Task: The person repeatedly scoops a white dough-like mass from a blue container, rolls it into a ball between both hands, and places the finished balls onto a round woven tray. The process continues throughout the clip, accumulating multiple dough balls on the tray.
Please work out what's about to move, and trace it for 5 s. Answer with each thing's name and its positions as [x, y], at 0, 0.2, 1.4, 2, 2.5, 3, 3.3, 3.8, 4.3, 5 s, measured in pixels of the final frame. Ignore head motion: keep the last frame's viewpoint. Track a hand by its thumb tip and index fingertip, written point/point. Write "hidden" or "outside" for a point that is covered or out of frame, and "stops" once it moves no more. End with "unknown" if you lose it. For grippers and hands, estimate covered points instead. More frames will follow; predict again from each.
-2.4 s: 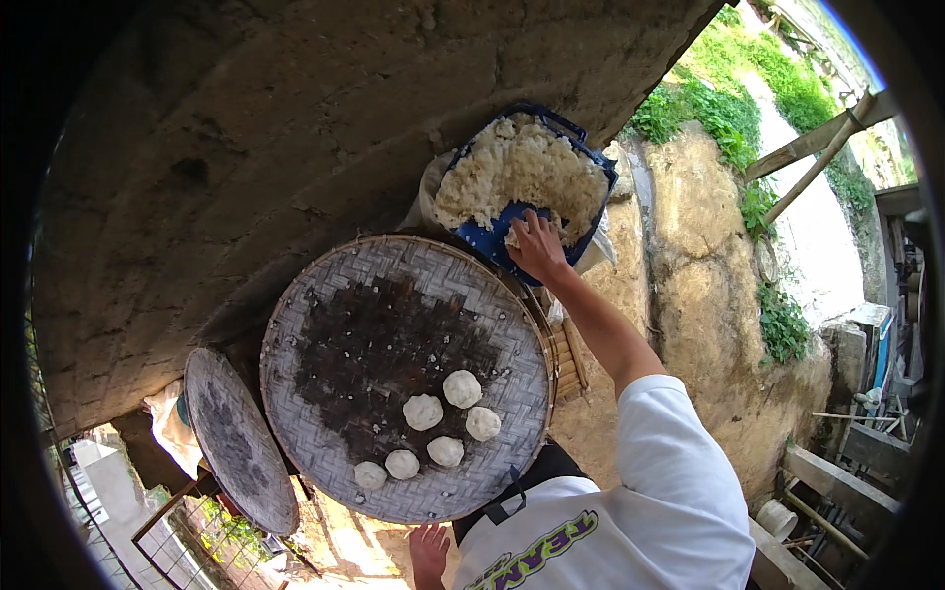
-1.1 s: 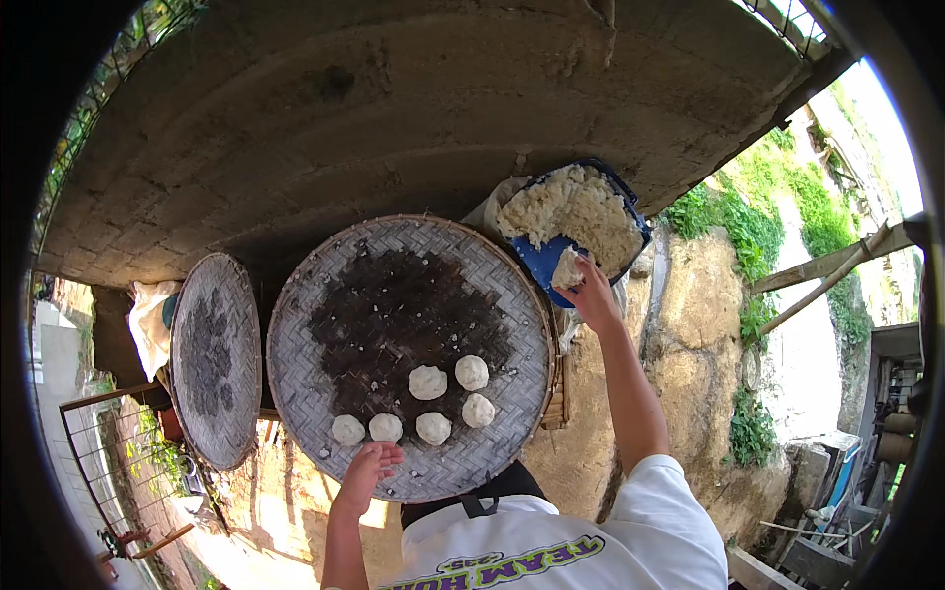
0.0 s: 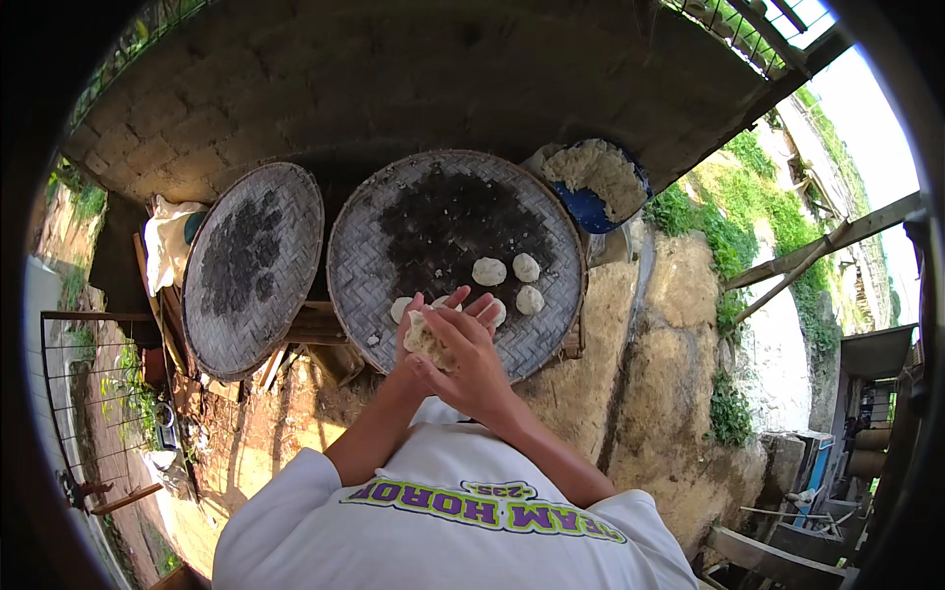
white dough ball: [428, 338] [424, 335] [441, 316] [437, 326] [440, 319] [428, 315] [440, 310] [445, 308] [421, 330] [416, 304]
left hand: [417, 294]/[466, 289] [414, 289]/[462, 289] [404, 271]/[455, 269] [418, 265]/[470, 272] [405, 258]/[447, 262] [394, 266]/[438, 264] [395, 255]/[440, 250] [397, 262]/[440, 258] [400, 260]/[454, 254] [384, 265]/[435, 250]
right hand: [422, 347]/[436, 300] [415, 349]/[414, 298] [416, 319]/[427, 288] [437, 309]/[426, 288] [442, 308]/[429, 285] [465, 290]/[442, 274] [450, 289]/[439, 272] [464, 287]/[449, 271] [445, 309]/[439, 304] [457, 285]/[444, 258]

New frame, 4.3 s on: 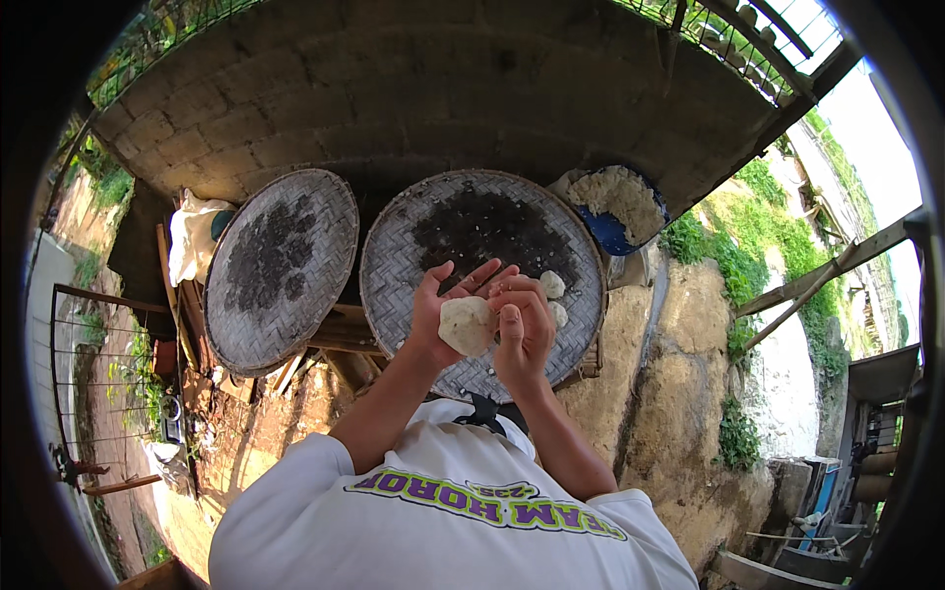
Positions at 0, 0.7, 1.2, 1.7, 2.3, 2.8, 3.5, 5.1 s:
white dough ball: [467, 324] [462, 302] [470, 309] [486, 308] [463, 312] [447, 325] [482, 274] [477, 280]
left hand: [449, 260]/[498, 259] [432, 265]/[480, 255] [449, 248]/[499, 260] [438, 251]/[478, 252] [457, 265]/[505, 268] [431, 296]/[469, 293] [325, 382]/[344, 379] [402, 430]/[411, 437]
right hand: [496, 302]/[487, 300] [506, 283]/[492, 260] [482, 283]/[469, 267] [502, 277]/[485, 263] [475, 295]/[475, 269] [445, 336]/[453, 312] [473, 288]/[477, 266] [601, 234]/[608, 222]

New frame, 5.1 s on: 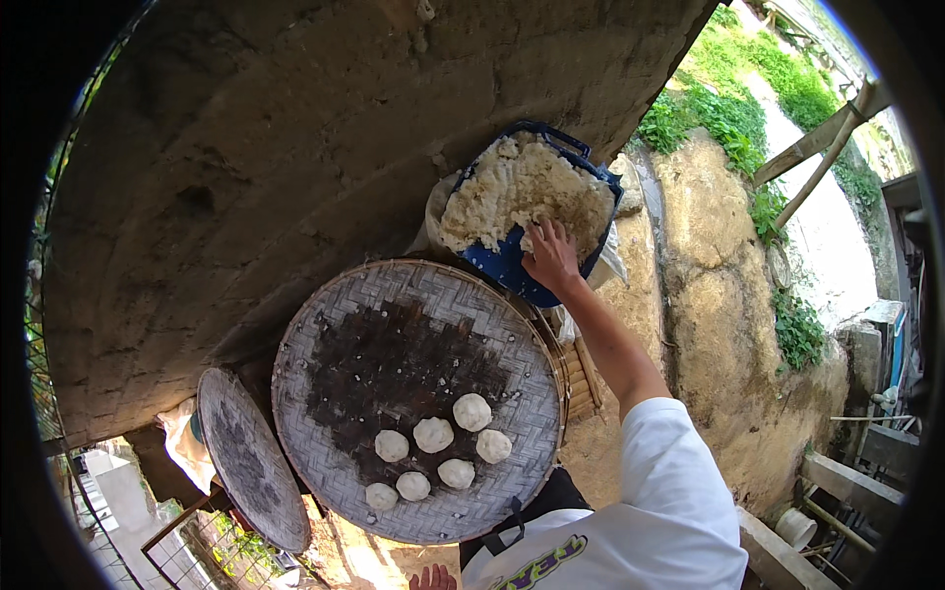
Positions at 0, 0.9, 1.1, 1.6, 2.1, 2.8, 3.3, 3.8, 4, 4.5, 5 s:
white dough ball: hidden hidden hidden [519, 270] [517, 275] [458, 387] [379, 565] [384, 569] [393, 558] [368, 566] [366, 564]
left hand: [412, 576]/[427, 567] [423, 568]/[430, 559] [418, 569]/[431, 559] [447, 569]/[442, 558] [429, 570]/[436, 560] [382, 495]/[399, 469] [350, 548]/[360, 541] [345, 553]/[366, 561] [349, 546]/[375, 541] [325, 555]/[349, 545] [310, 563]/[326, 546]
right hand: [528, 249]/[529, 225] [512, 272]/[499, 253] [513, 273]/[505, 254] [506, 234]/[510, 215] [505, 284]/[508, 258] [479, 377]/[450, 373] [355, 587]/[341, 578] outside/[350, 583] [354, 583]/[349, 565] outside/[341, 580] [344, 582]/[335, 570]

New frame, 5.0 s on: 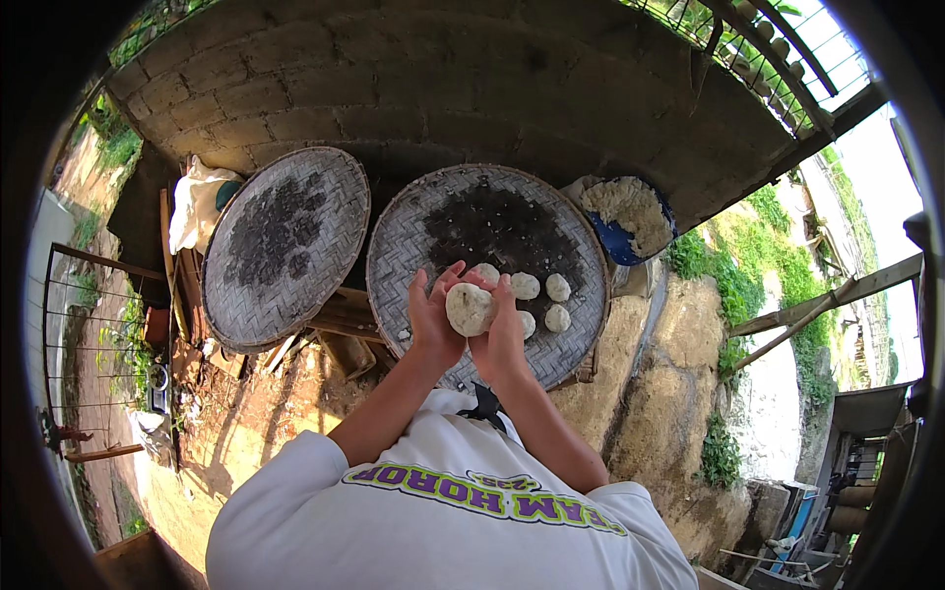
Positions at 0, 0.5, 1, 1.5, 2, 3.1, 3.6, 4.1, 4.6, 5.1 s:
white dough ball: [470, 308] [466, 322] [462, 328] [475, 324] [444, 351] [463, 332] [466, 343] [480, 326] [491, 303] [469, 303]
left hand: [419, 271]/[461, 263] [443, 271]/[490, 273] [441, 271]/[492, 283] [440, 277]/[480, 281] [431, 293]/[480, 304] [430, 288]/[480, 282] [451, 285]/[500, 289] [458, 278]/[506, 284] [449, 276]/[486, 282] [325, 355]/[339, 354]
right hand: [486, 282]/[464, 280] [489, 289]/[472, 276] [469, 311]/[476, 292] [486, 309]/[478, 295] [460, 334]/[456, 316] [467, 321]/[464, 304] [466, 327]/[473, 302] [482, 308]/[482, 287] [511, 286]/[490, 283] [463, 286]/[467, 289]

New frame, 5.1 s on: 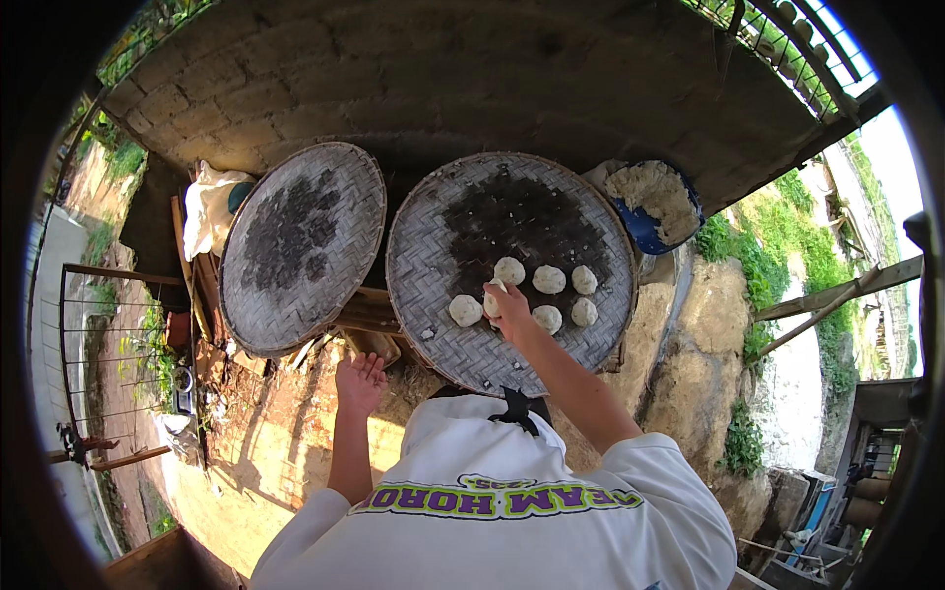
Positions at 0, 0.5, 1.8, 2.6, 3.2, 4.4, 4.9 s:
white dough ball: [493, 299] [465, 271] stops
white dough ball: hidden hidden hidden [628, 223] [633, 231] [561, 277] [571, 286]
left hand: [347, 357]/[362, 355] [335, 446]/[346, 443] unknown
right hand: [487, 283]/[491, 284] [457, 295]/[461, 264] [621, 218]/[619, 209] [622, 226]/[632, 213] [625, 223]/[630, 222] [569, 271]/[556, 264] [597, 268]/[582, 257]

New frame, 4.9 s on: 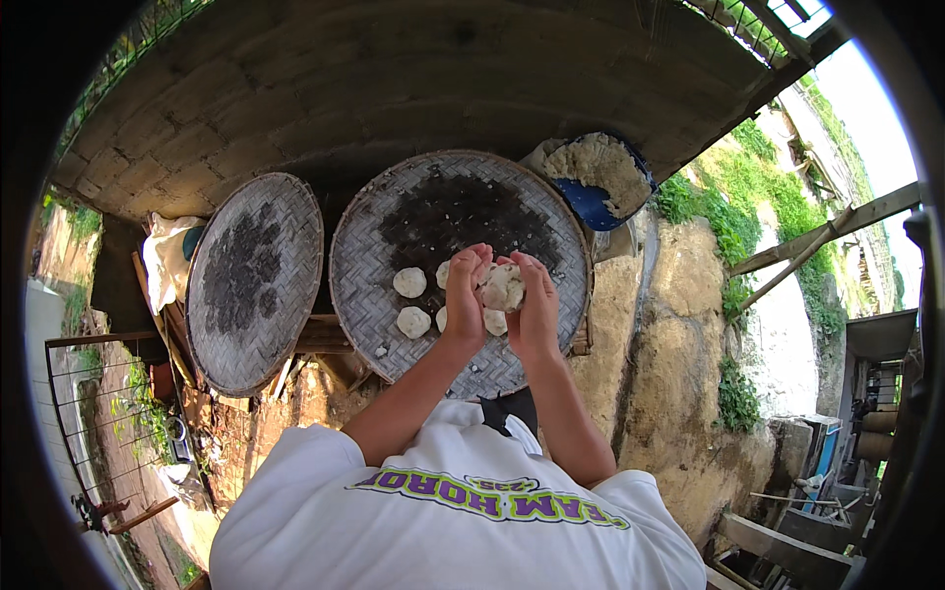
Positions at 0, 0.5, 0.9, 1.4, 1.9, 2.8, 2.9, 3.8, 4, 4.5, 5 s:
white dough ball: [501, 288] [494, 313] [485, 303] [466, 319] [498, 324] [503, 306] [487, 312] [458, 320] [459, 304] [412, 246] [405, 249]
left hand: [460, 251]/[480, 243] [448, 262]/[487, 264] [429, 271]/[475, 269] [435, 270]/[482, 270] [474, 257]/[507, 265] [465, 270]/[490, 268] [466, 273]/[498, 269] [448, 280]/[485, 277] [417, 285]/[453, 282] [307, 420]/[327, 412] [350, 401]/[368, 401]
right hand: [525, 265]/[509, 255] [507, 286]/[493, 275] [506, 298]/[490, 282] [506, 298]/[486, 276] [506, 297]/[493, 283] [525, 286]/[508, 275] [509, 298]/[498, 281] [441, 333]/[447, 296] [456, 297]/[459, 275] [402, 250]/[409, 233] [465, 242]/[465, 217]

